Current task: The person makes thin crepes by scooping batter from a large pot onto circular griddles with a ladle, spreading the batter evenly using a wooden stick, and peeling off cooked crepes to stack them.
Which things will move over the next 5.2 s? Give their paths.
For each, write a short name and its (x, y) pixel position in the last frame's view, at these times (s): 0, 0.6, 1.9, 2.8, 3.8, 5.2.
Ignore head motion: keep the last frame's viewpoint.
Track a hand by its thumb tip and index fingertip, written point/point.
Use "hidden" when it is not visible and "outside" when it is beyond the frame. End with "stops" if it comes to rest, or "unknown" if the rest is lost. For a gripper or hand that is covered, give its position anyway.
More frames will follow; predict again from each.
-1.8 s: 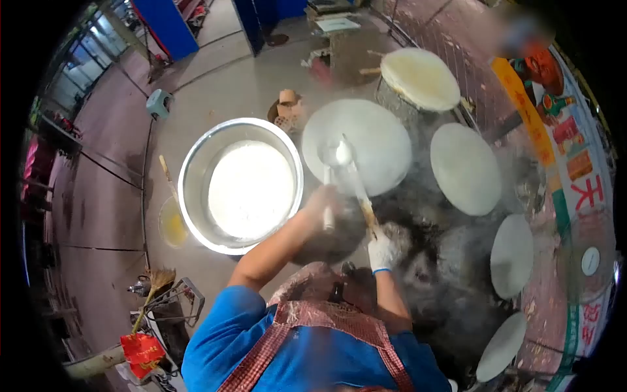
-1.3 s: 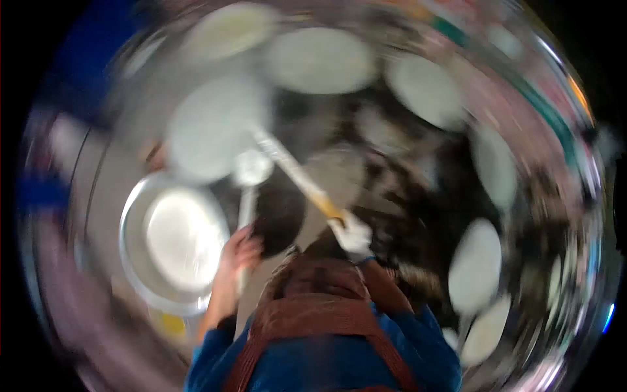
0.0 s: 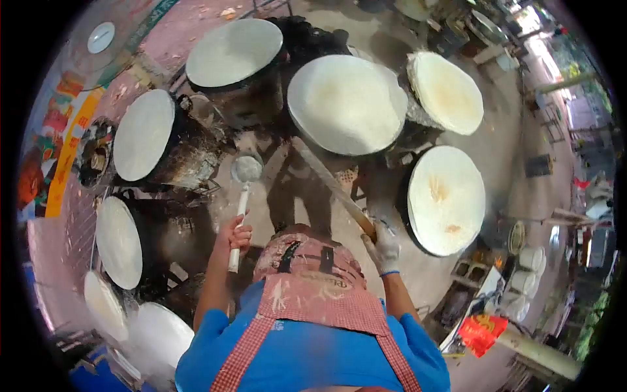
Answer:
metal ladle with white handle: (242, 201) (205, 221) (264, 182) (242, 204) (258, 209) (298, 383)
long flat wooden spreading stick: (333, 186) (295, 146) (499, 108) (544, 135) (510, 127) (274, 381)
pale thin round crepe: (347, 104) (345, 100) (456, 91) (463, 96) hidden hidden
thin round crepe with browned spots: (447, 200) (447, 200) (447, 200) (520, 199) (456, 88) hidden
left hand: (238, 217)/(250, 210) (207, 236)/(211, 231) (257, 200)/(269, 192) (235, 221)/(246, 215) (256, 230)/(265, 222) (304, 380)/(307, 380)
right hand: (368, 234)/(377, 221) (359, 128)/(359, 125) (483, 140)/(484, 147) (549, 200)/(551, 200) (483, 121)/(480, 123) (265, 375)/(262, 370)

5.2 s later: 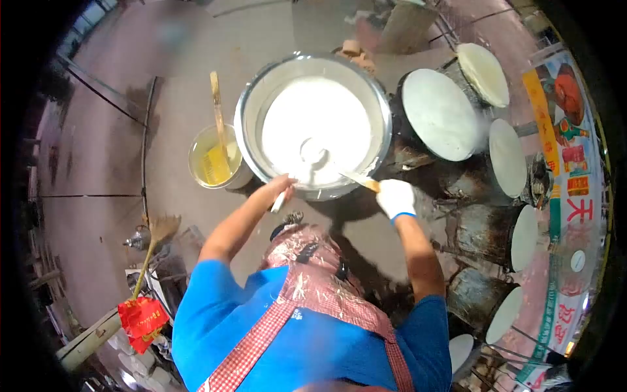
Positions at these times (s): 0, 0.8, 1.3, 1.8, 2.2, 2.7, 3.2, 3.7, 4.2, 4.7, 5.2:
metal ladle with white handle: (298, 171) (300, 156) (327, 6) (402, 153) (410, 337) outside outside (392, 367) (393, 367) (395, 345) (389, 332)
long flat wooden spreading stick: (355, 177) (354, 177) (403, 71) (393, 216) (367, 354) outside outside outside outside outside outside
left hand: (295, 181)/(293, 185) (310, 137)/(304, 145) (301, 42)/(313, 31) (387, 158)/(384, 153) (404, 327)/(401, 333) outside outside (390, 353)/(397, 361) (392, 349)/(400, 360) (379, 338)/(393, 336) (370, 329)/(387, 325)
right hand: (382, 191)/(386, 192) (363, 229)/(375, 228) (398, 173)/(394, 175) (367, 274)/(365, 276) (318, 368)/(324, 369) outside outside outside outside outside outside

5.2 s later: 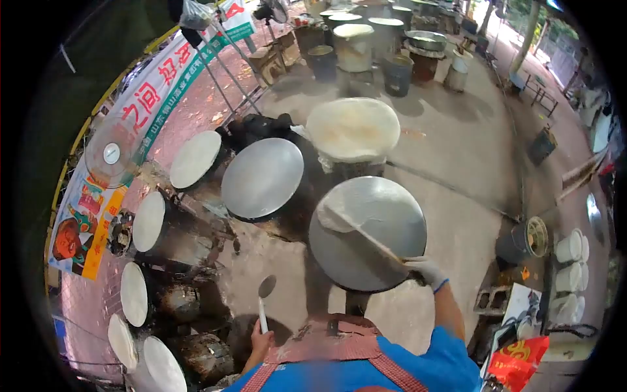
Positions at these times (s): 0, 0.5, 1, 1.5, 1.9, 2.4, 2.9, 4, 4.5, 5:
metal ladle with white handle: (263, 310) (257, 317) (253, 326) (247, 333) (236, 331) (221, 334) (229, 338) (267, 336) (247, 332) (256, 306)
long flat wooden spreading stick: (364, 235) (367, 192) (346, 207) (334, 224) (412, 300) (362, 306) (339, 288) (411, 221) (370, 261) (380, 256)
left hand: (272, 333)/(261, 317) (271, 340)/(255, 326) (269, 348)/(252, 337) (264, 356)/(248, 345) (243, 348)/(234, 335) (225, 354)/(224, 342) (228, 355)/(235, 344) (263, 355)/(264, 351) (245, 341)/(240, 348) (253, 318)/(253, 320)
right hand: (407, 261)/(406, 265) (405, 226)/(407, 229) (390, 219)/(388, 219) (387, 230)/(386, 228) (437, 354)/(438, 348) (355, 344)/(360, 341) (343, 322)/(351, 322) (418, 263)/(419, 264) (371, 305)/(370, 304) (401, 300)/(407, 295)

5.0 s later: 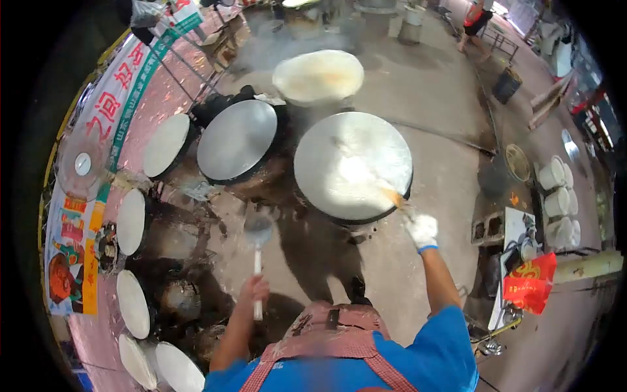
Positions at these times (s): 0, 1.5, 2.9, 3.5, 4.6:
metal ladle with white handle: (258, 261) outside hidden outside (208, 128)
long flat wooden spreading stick: (372, 178) (228, 367) hidden (168, 359) (233, 115)
left hand: (257, 275)/(257, 277) outside unknown
right hand: (405, 218)/(409, 214) (242, 342)/(239, 332) outside (190, 343)/(193, 340) (237, 158)/(243, 152)

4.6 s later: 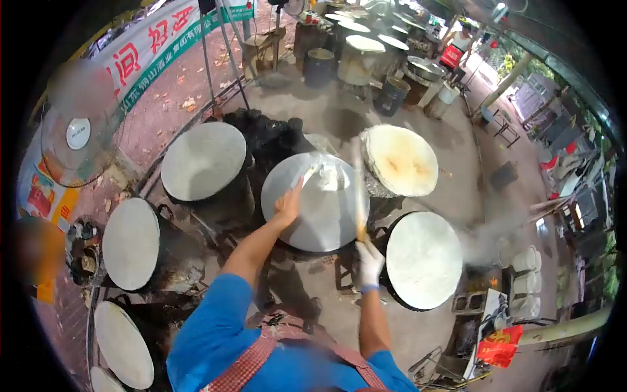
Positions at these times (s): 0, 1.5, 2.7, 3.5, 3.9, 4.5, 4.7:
metal ladle with white handle: (304, 181) (238, 240) (224, 288) (224, 309) (211, 318) (195, 324) (197, 329)
long flat wooden spreading stick: (360, 191) (353, 191) (324, 162) (323, 213) (336, 236) (328, 261) (288, 258)
left hand: (294, 199)/(301, 177) (245, 276)/(232, 254) (243, 313)/(226, 299) (244, 328)/(225, 320) (228, 338)/(212, 326) (203, 348)/(195, 331) (197, 346)/(202, 356)
right hand: (360, 246)/(361, 239) (368, 216)/(363, 216) (357, 182)/(354, 187) (373, 211)/(368, 211) (397, 246)/(396, 245) (337, 308)/(341, 299) (296, 294)/(301, 289)

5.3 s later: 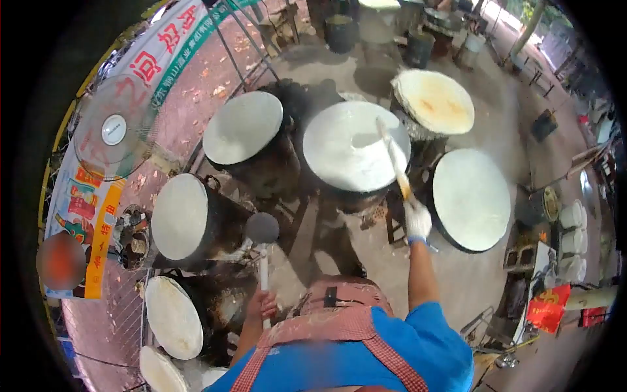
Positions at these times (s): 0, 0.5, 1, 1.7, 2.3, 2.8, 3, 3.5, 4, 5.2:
metal ladle with white handle: (264, 265) (284, 251) (261, 259) (294, 176) (296, 202) (274, 221) (267, 233) (214, 212) (220, 144) (245, 338)
long flat wooden spreading stick: (395, 162) (397, 118) (374, 167) (375, 160) (346, 187) (386, 180) (384, 178) (257, 143) (254, 140) (178, 259)
left hand: (260, 288)/(264, 296) (284, 276)/(286, 279) (260, 275)/(259, 279) (296, 187)/(290, 195) (290, 212)/(303, 209) (271, 228)/(280, 225) (264, 238)/(275, 233) (215, 215)/(218, 217) (224, 141)/(223, 148) (253, 339)/(250, 335)
right hand: (407, 202)/(408, 200) (411, 148)/(412, 148) (383, 203)/(384, 201) (408, 196)/(411, 195) (375, 232)/(378, 216) (407, 228)/(417, 213) (410, 220)/(418, 208) (294, 160)/(292, 148) (275, 161)/(281, 155) (208, 245)/(206, 236)

